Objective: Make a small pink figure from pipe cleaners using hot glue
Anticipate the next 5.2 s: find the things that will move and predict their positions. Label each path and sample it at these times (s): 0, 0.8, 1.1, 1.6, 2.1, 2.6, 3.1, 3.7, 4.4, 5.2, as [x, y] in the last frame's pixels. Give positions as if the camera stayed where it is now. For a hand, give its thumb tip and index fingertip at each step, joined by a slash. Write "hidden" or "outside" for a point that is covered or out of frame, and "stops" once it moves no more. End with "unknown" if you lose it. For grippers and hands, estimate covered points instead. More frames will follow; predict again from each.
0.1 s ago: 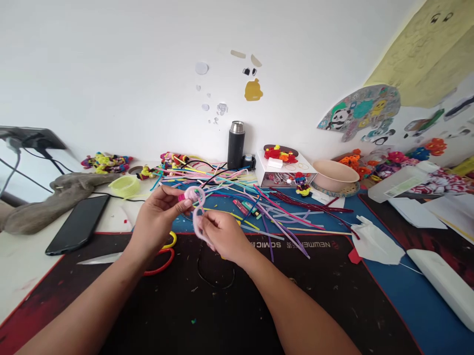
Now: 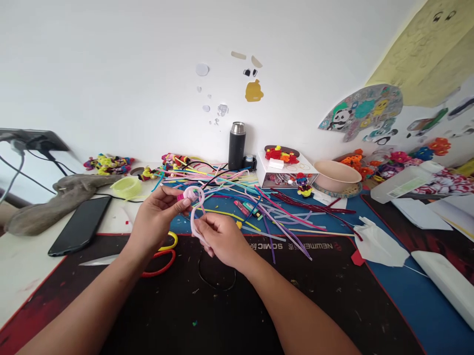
pink pipe cleaner figure: [192, 196] [199, 205] [198, 209] [198, 202] [203, 206] [206, 206] [205, 208] [212, 224] [202, 203] [200, 210]
left hand: [193, 198]/[181, 195] [202, 217]/[192, 207] [197, 215]/[191, 209] [205, 210]/[191, 205] [203, 210]/[200, 204] [202, 210]/[209, 204] [202, 211]/[205, 205] [209, 226]/[211, 224] [199, 202]/[196, 199] [202, 206]/[198, 205]
right hand: [191, 218]/[199, 236] [203, 205]/[208, 213] [203, 206]/[206, 215] [199, 219]/[199, 226] [196, 215]/[200, 226] [199, 211]/[201, 224] [209, 204]/[210, 220] [220, 200]/[220, 209] [203, 215]/[201, 224] [208, 214]/[210, 225]

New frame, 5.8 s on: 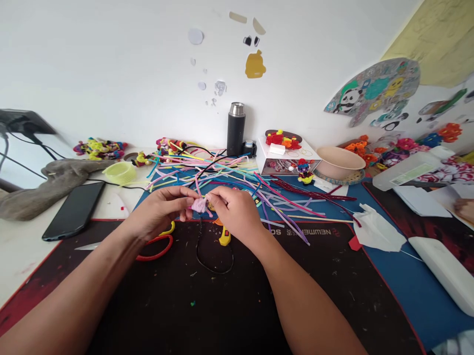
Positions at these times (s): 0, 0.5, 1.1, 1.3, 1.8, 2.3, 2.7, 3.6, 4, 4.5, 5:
pink pipe cleaner figure: [199, 205] [202, 196] [202, 193] [203, 194] [203, 191] [203, 193] [204, 197] [195, 194] stops
left hand: [199, 202]/[197, 198] [199, 193]/[197, 187] [199, 189]/[197, 187] [202, 197]/[203, 193] [197, 197]/[203, 196] [197, 199]/[207, 189] [198, 204]/[207, 193] [202, 199]/[205, 189] [202, 194]/[203, 187] [199, 193]/[202, 190] [205, 196]/[199, 192]
right hand: [208, 195]/[206, 202] [208, 190]/[203, 199] [205, 199]/[209, 214] [205, 198]/[207, 213] [200, 198]/[204, 203] [199, 198]/[196, 195] [198, 199]/[194, 201] [197, 191]/[206, 211] [196, 198]/[202, 215] [196, 194]/[197, 212] [197, 191]/[206, 213]

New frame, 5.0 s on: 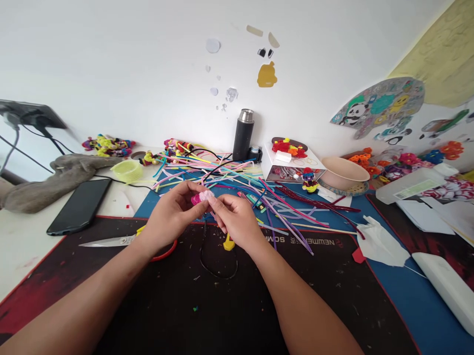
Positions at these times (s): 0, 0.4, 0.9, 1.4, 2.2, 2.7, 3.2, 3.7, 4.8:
left hand: [215, 199]/[207, 195] [209, 192]/[197, 187] [213, 202]/[204, 196] [218, 205]/[211, 197] [219, 206]/[207, 192] [220, 205]/[201, 195] [220, 207]/[202, 195] [220, 207]/[203, 196] [203, 192]/[204, 183]
right hand: [207, 194]/[214, 216] [217, 188]/[212, 206] [211, 194]/[212, 205] [209, 195]/[211, 202] [217, 197]/[217, 207] [217, 199]/[216, 207] [216, 199]/[215, 207] [214, 198]/[214, 205] [218, 202]/[218, 212]

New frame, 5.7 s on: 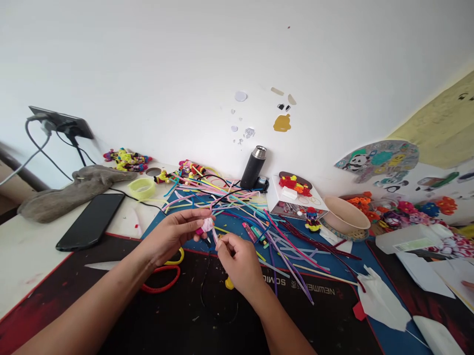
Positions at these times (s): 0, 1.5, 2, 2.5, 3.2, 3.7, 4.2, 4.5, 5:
pink pipe cleaner figure: [206, 226] [216, 232] [215, 236] [219, 233] [217, 235] [215, 234] [213, 231] [214, 231] [215, 235]
left hand: [208, 221]/[210, 211] [220, 237]/[222, 226] [219, 239]/[225, 228] [220, 234]/[224, 227] [228, 241]/[223, 232] [227, 240]/[221, 232] [222, 235]/[217, 228] [223, 235]/[215, 226] [223, 239]/[221, 233]
right hand: [219, 243]/[217, 253] [220, 243]/[218, 251] [221, 243]/[219, 248] [222, 241]/[221, 243] [223, 239]/[223, 244] [224, 234]/[221, 240] [229, 231]/[225, 235] [227, 230]/[224, 234] [224, 231]/[222, 241]

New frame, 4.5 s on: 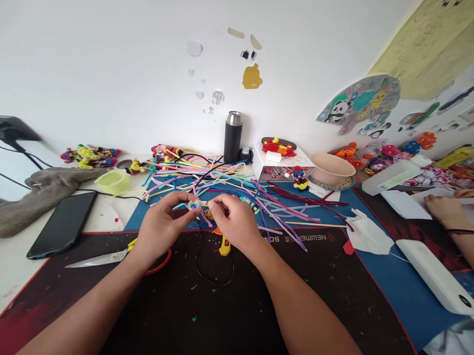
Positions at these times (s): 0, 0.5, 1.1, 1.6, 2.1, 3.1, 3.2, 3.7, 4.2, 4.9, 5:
pink pipe cleaner figure: [195, 206] [198, 209] [200, 208] [196, 205] [184, 197] [195, 197] [195, 195] [190, 195] [208, 226] [199, 221] [202, 222]
yellow hot glue gun: [224, 243] [224, 243] [224, 243] [224, 243] [219, 227] [220, 226] [220, 227] [234, 228] [225, 213] [215, 205] [217, 204]
left hand: [205, 207]/[197, 201] [205, 211]/[204, 206] [208, 211]/[204, 203] [205, 208]/[200, 200] [191, 202]/[189, 192] [199, 194]/[197, 192] [202, 194]/[199, 192] [198, 195]/[194, 192] [207, 224]/[212, 214] [198, 217]/[205, 209] [200, 217]/[205, 210]
right hand: [210, 202]/[209, 208] [207, 204]/[207, 215] [209, 202]/[208, 213] [213, 196]/[213, 208] [225, 234]/[236, 237] [228, 239]/[229, 237] [228, 240]/[228, 237] [240, 241]/[249, 245] [231, 220]/[238, 225] [218, 209]/[219, 211] [217, 209]/[216, 216]

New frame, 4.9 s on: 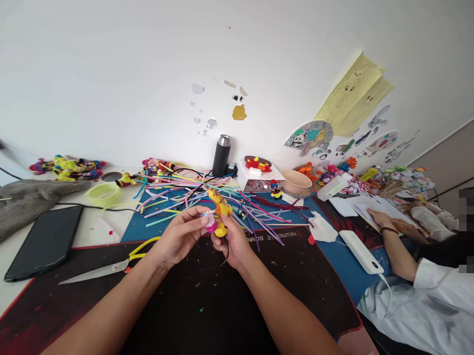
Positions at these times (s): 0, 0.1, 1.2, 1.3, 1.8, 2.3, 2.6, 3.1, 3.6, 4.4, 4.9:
pink pipe cleaner figure: [209, 222] [211, 223] [186, 202] [187, 202] stops
left hand: [210, 217]/[211, 213] [211, 218]/[211, 214] [192, 198]/[184, 200] [194, 199]/[185, 200] [195, 201]/[187, 203] stops
right hand: [221, 213]/[217, 216] [219, 213]/[215, 220] [219, 203]/[213, 218] [216, 206]/[211, 222] [211, 213]/[214, 232] [211, 213]/[217, 231] stops

